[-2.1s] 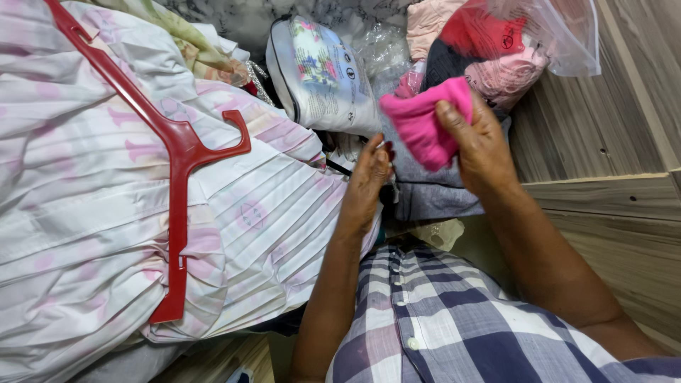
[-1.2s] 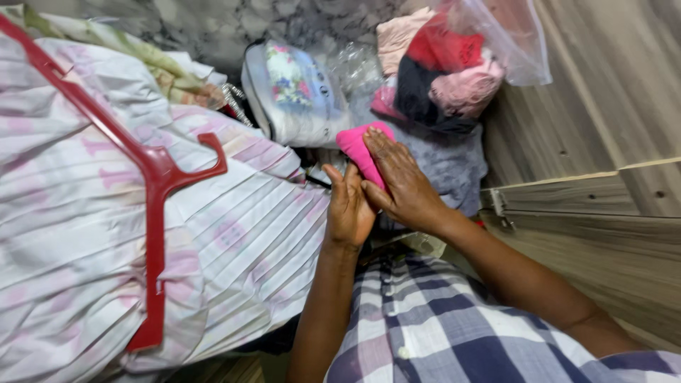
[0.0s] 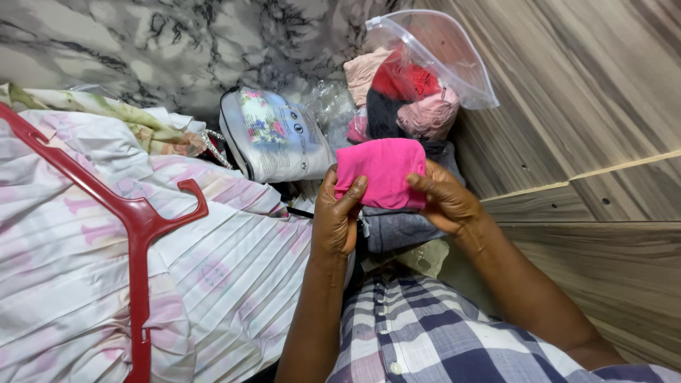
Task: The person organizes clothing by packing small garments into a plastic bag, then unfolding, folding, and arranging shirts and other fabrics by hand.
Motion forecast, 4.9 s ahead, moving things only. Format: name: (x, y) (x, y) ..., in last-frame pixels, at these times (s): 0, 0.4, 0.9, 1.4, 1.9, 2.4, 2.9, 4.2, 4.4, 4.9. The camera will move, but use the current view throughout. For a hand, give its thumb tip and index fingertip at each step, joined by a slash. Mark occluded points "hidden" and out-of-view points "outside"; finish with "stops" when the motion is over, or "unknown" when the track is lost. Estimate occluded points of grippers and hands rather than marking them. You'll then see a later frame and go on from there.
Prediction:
hot pink garment: (381, 172) (511, 23) (420, 77) (418, 124) (410, 82) (327, 137) stops
clear zip bag of clothes: (426, 80) (426, 80) (418, 90) (412, 98) (408, 90) (378, 115) (310, 105) (290, 141) stops
light pink garment: hidden hidden hidden hidden hidden (385, 80) (385, 80) (306, 136) (306, 156) (329, 169)
left hand: (364, 179)/(357, 159) (409, 78)/(404, 74) (386, 72)/(382, 30) (379, 89)/(384, 39) (379, 78)/(375, 28) (347, 102)/(336, 57) (279, 104)/(262, 58) (335, 157)/(332, 140) (313, 173)/(318, 154) (302, 185)/(319, 172)
right hand: (410, 178)/(395, 160) (503, 54)/(545, 10) (437, 65)/(427, 55) (398, 102)/(400, 104) (395, 108)/(386, 99) (398, 103)/(396, 98) (349, 108)/(337, 87) (342, 185)/(339, 163) (345, 162)/(346, 152) (376, 161)/(374, 160)

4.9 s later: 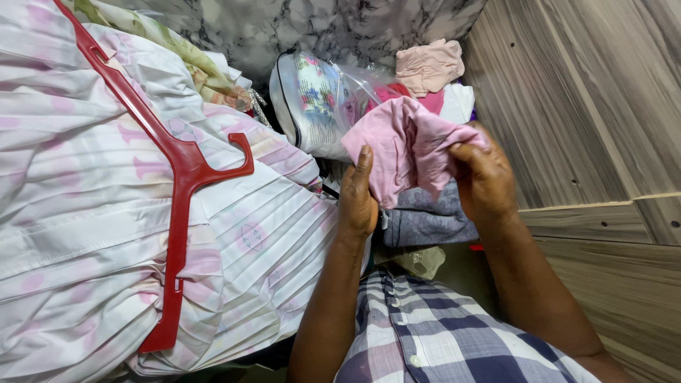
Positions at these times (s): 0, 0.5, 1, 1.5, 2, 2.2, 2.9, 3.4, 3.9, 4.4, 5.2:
clear zip bag of clothes: (367, 94) (367, 94) (367, 94) (367, 94) (367, 94) (367, 94) (367, 94) (362, 120) (385, 123) (397, 115) (398, 119)
light pink garment: (410, 144) (412, 160) (428, 173) (440, 171) (444, 197) (431, 178) (433, 157) (407, 119) (391, 108) (387, 99) (395, 121)
left hand: (363, 156)/(380, 147) (348, 155)/(364, 140) (404, 168)/(407, 145) (430, 168)/(427, 150) (442, 176)/(435, 163) (414, 161)/(411, 154) (421, 159)/(414, 153) (362, 148)/(357, 119) (368, 160)/(358, 107) (376, 151)/(367, 97) (371, 148)/(363, 98)
right hand: (453, 147)/(452, 145) (479, 134)/(476, 123) (473, 138)/(426, 141) (447, 174)/(434, 149) (446, 191)/(432, 169) (442, 206)/(433, 163) (433, 183)/(439, 140) (417, 143)/(414, 104) (395, 128)/(401, 101) (404, 96)/(408, 84) (369, 147)/(364, 132)

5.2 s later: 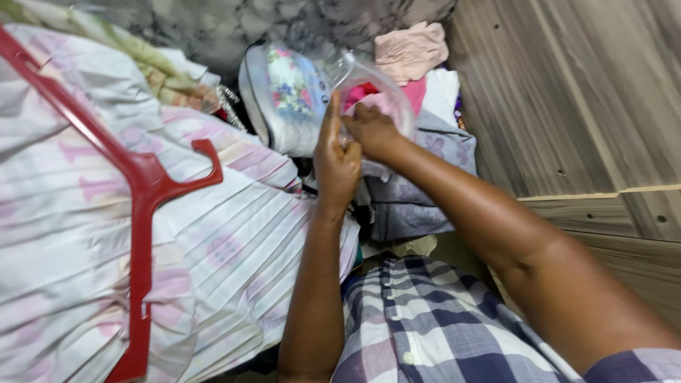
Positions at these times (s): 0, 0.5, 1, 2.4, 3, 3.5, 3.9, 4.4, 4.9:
clear zip bag of clothes: (372, 112) (373, 115) (385, 111) (385, 111) (385, 111) (385, 111) (385, 111) (385, 111) (377, 135)
rose pink ribbed garment: (415, 94) (415, 94) (415, 94) (463, 78) (414, 119) (402, 167) (387, 151) (476, 112) (384, 138)
left hand: (349, 143)/(335, 90) (321, 134)/(305, 86) (295, 144)/(287, 122) (372, 142)/(380, 124) (408, 159)/(392, 130) (391, 181)/(390, 146) (374, 176)/(365, 146) (351, 151)/(343, 135) (342, 167)/(344, 115)
right hand: (352, 139)/(345, 122) (436, 85)/(430, 78) (429, 97)/(431, 91) (473, 75)/(490, 72) (417, 184)/(416, 149) (396, 185)/(396, 144) (383, 216)/(397, 163) (469, 132)/(498, 112) (395, 139)/(404, 117)

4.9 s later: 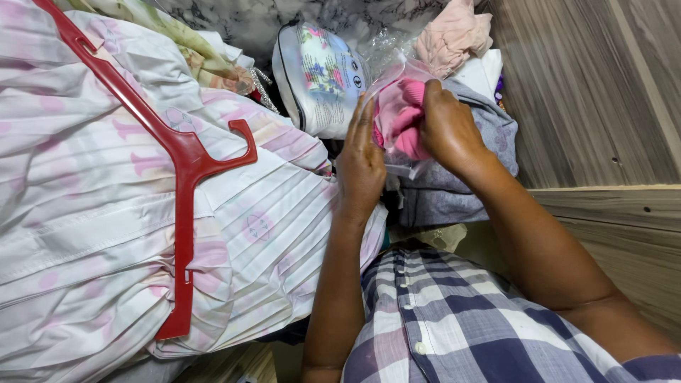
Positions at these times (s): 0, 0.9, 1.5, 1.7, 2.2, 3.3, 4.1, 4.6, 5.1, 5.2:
rose pink ribbed garment: (410, 119) (404, 139) (403, 134) (405, 136) (394, 110) (412, 113) stops
pale peach garment: (453, 38) (453, 38) (453, 38) (453, 38) (453, 38) (453, 38) (482, 34) (424, 164) (466, 152) (470, 142)
left hand: (366, 147)/(370, 94) (382, 154)/(384, 98) (378, 155)/(381, 105) (380, 154)/(385, 100) (370, 145)/(372, 87) (350, 126)/(349, 103) (369, 137)/(380, 121) (406, 200)/(415, 153) (450, 229)/(416, 151) (463, 232)/(442, 156)
right hand: (421, 120)/(431, 97) (383, 140)/(395, 110) (404, 107)/(410, 100) (389, 112)/(395, 100) (401, 106)/(419, 68) (469, 56)/(470, 60) (513, 35)/(521, 3) (459, 153)/(442, 134) (520, 147)/(527, 126) (522, 165)/(528, 138)

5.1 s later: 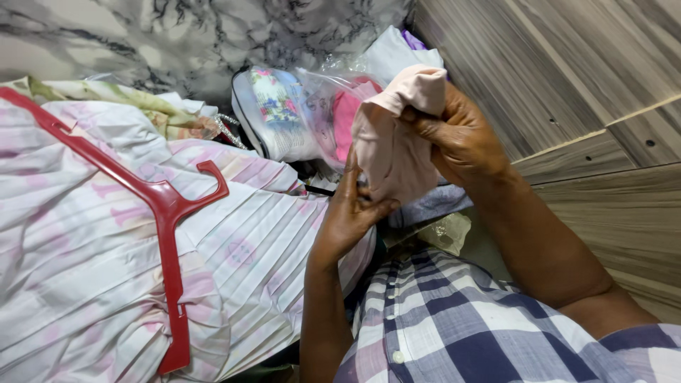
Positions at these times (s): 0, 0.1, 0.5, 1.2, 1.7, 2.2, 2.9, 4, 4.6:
clear zip bag of clothes: (338, 115) (338, 115) (338, 115) (338, 115) (338, 115) (338, 115) (338, 115) (347, 120) (355, 122)
pale peach garment: (398, 136) (392, 126) (401, 106) (432, 74) (423, 154) (385, 156) (413, 113) (333, 120) (340, 121)
left hand: (392, 201)/(354, 144) (400, 199)/(359, 137) (411, 198)/(398, 171) (431, 179)/(412, 137) (408, 187)/(416, 181) (376, 153)/(378, 142) (401, 157)/(393, 136) (322, 158)/(309, 128) (323, 159)/(311, 119)
right hand: (415, 114)/(411, 95) (412, 125)/(405, 102) (425, 95)/(418, 80) (487, 36)/(466, 44) (438, 41)/(451, 4) (461, 92)/(381, 130) (414, 133)/(428, 112) (346, 125)/(353, 101) (348, 122)/(335, 99)

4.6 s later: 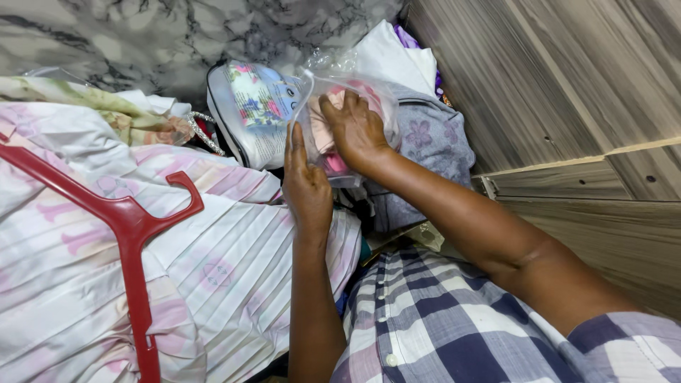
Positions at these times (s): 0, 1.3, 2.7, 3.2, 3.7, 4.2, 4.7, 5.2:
clear zip bag of clothes: (346, 126) (351, 125) (294, 125) (273, 131) (285, 131) (329, 173) (368, 181) (359, 151)
pale peach garment: (328, 119) (359, 162) stops
crumpled clear plastic wrapper: (330, 62) (330, 62) (313, 69) (324, 74) (342, 68) stops
left hand: (311, 168)/(296, 122) (411, 159)/(410, 112) (316, 178)/(315, 163) (305, 177)/(306, 159) (312, 173)/(309, 153) (328, 172)/(321, 144) (378, 130)/(373, 128) (353, 159)/(347, 160)
right hand: (337, 122)/(323, 94) (441, 86)/(442, 55) (327, 84)/(324, 71) (336, 71)/(338, 73) (353, 119)/(351, 113) (371, 125)/(370, 121) (386, 120)/(381, 121) (403, 81)/(403, 82)

